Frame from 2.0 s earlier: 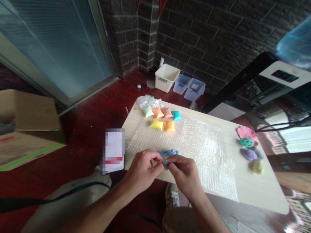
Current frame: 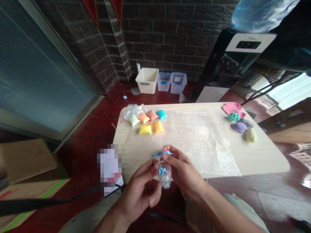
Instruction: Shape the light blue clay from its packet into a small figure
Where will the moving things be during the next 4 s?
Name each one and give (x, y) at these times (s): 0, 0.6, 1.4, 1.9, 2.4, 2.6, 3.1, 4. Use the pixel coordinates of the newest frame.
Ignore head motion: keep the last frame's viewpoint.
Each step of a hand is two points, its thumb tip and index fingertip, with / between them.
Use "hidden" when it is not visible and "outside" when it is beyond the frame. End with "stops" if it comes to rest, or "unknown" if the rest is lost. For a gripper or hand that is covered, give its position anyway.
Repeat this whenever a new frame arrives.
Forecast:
small clear plastic clay packet: (165, 175) (158, 186) (155, 209) (154, 200) (149, 174) (151, 174) (151, 176) (146, 177)
small scrap of light blue clay: (162, 171) (157, 184) (156, 207) (153, 196) (148, 172) (152, 172) (148, 178) (152, 181)
left hand: (158, 167)/(163, 171) (156, 173)/(156, 180) (153, 192)/(149, 200) (149, 193)/(151, 193) (140, 173)/(139, 174) (143, 166)/(147, 175) (145, 174)/(143, 174) (148, 181)/(152, 197)
right hand: (163, 155)/(164, 153) (160, 195)/(164, 179) (159, 187)/(156, 211) (161, 183)/(157, 187) (156, 180)/(158, 189) (158, 184)/(161, 192) (157, 181)/(161, 193) (153, 192)/(152, 177)

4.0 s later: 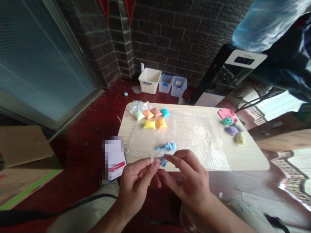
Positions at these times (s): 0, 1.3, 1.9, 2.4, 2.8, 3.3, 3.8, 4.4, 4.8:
small clear plastic clay packet: (158, 159) (159, 163) (160, 165) (160, 163) (159, 162) (157, 163) (156, 163) (156, 165) (154, 167)
small scrap of light blue clay: (163, 162) (169, 160) (170, 166) (173, 162) (173, 162) (172, 168) (173, 168) (169, 168) hidden
left hand: (160, 162)/(162, 176) (157, 159)/(158, 169) (159, 168)/(160, 180) (158, 169)/(162, 175) (157, 165)/(159, 175) (159, 167)/(160, 178) (157, 165)/(158, 174) (153, 154)/(157, 162) (153, 155)/(156, 161)
right hand: (164, 171)/(165, 158) (170, 162)/(165, 159) (168, 168)/(161, 167) (169, 163)/(167, 165) (170, 163)/(164, 163) (170, 169)/(164, 169) (171, 168)/(168, 172) (168, 170)/(160, 165) (169, 173)/(159, 165)

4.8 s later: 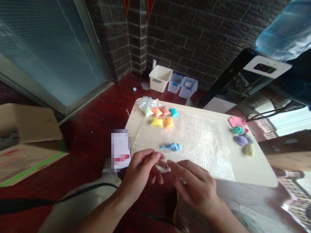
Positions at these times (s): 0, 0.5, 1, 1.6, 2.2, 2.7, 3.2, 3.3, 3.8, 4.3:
small clear plastic clay packet: (163, 165) (166, 165) (155, 139) (159, 135) (170, 149) (175, 156) (175, 161) (173, 161) (168, 154) (172, 154)
left hand: (163, 152)/(165, 159) (163, 154)/(165, 159) (154, 135)/(156, 135) (158, 131)/(159, 131) (171, 142)/(169, 147) (175, 149)/(174, 155) (168, 154)/(170, 158) (168, 155)/(169, 157) (169, 152)/(164, 155) (168, 149)/(173, 154)
right hand: (177, 173)/(169, 164) (175, 165)/(169, 164) (178, 144)/(177, 143) (176, 145)/(171, 141) (176, 149)/(173, 146) (179, 149)/(178, 156) (172, 150)/(176, 156) (172, 148)/(173, 150) (174, 160)/(173, 158) (179, 154)/(179, 158)

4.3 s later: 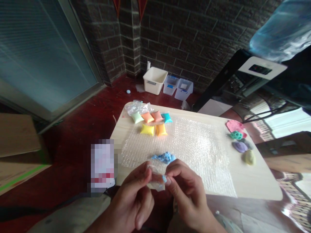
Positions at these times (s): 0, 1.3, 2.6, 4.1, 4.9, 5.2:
small clear plastic clay packet: (156, 177) (152, 181) (148, 174) (147, 174) (150, 179) (149, 179)
left hand: (152, 170)/(158, 178) (156, 195)/(154, 181) (156, 177)/(145, 177) (154, 175)/(143, 178) (157, 181)/(143, 187) (153, 179)/(145, 189)
right hand: (167, 178)/(166, 184) (162, 191)/(157, 203) (162, 191)/(159, 192) (161, 189)/(159, 183) (161, 186)/(162, 188) (159, 189)/(161, 180)

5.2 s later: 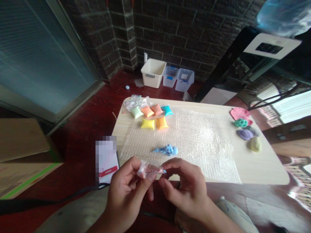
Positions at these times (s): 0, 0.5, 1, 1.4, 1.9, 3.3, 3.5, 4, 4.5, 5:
small clear plastic clay packet: (150, 171) (153, 174) (153, 176) (152, 173) (152, 168) (144, 145) (159, 152) (160, 152) (162, 150) (164, 155)
left hand: (154, 171)/(147, 181) (148, 180)/(156, 188) (148, 183)/(156, 188) (149, 185)/(154, 185) (152, 177)/(154, 175) (144, 140)/(140, 142) (153, 146)/(154, 148) (166, 156)/(162, 155) (165, 154)/(160, 151) (165, 155)/(162, 159)
right hand: (160, 180)/(162, 171) (164, 177)/(163, 180) (168, 170)/(166, 174) (164, 172)/(164, 175) (167, 169)/(166, 170) (170, 149)/(166, 148) (168, 154)/(165, 142) (169, 150)/(166, 152) (169, 146)/(173, 158) (171, 146)/(170, 158)

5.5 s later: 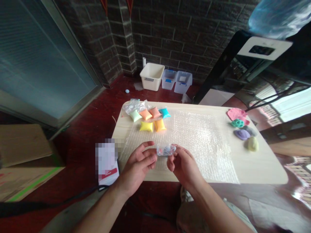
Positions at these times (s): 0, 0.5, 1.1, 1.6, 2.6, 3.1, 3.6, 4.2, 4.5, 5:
small clear plastic clay packet: (165, 150) (161, 154) (158, 165) (157, 164) (151, 159) (151, 164) (154, 159) (149, 161) (154, 158) (157, 158)
left hand: (158, 154)/(154, 143) (155, 151)/(148, 143) (161, 161)/(155, 148) (159, 160)/(154, 152) (152, 154)/(150, 156) (161, 158)/(154, 160) (156, 158)/(152, 155) (152, 155)/(147, 161) (154, 160)/(152, 157) (161, 160)/(159, 154)
right hand: (171, 146)/(173, 153) (171, 148)/(167, 142) (162, 161)/(158, 155) (156, 165)/(159, 154) (153, 172)/(151, 171) (158, 158)/(161, 163) (156, 160)/(162, 163) (158, 159)/(161, 166) (161, 155)/(163, 158) (160, 159)/(161, 156)

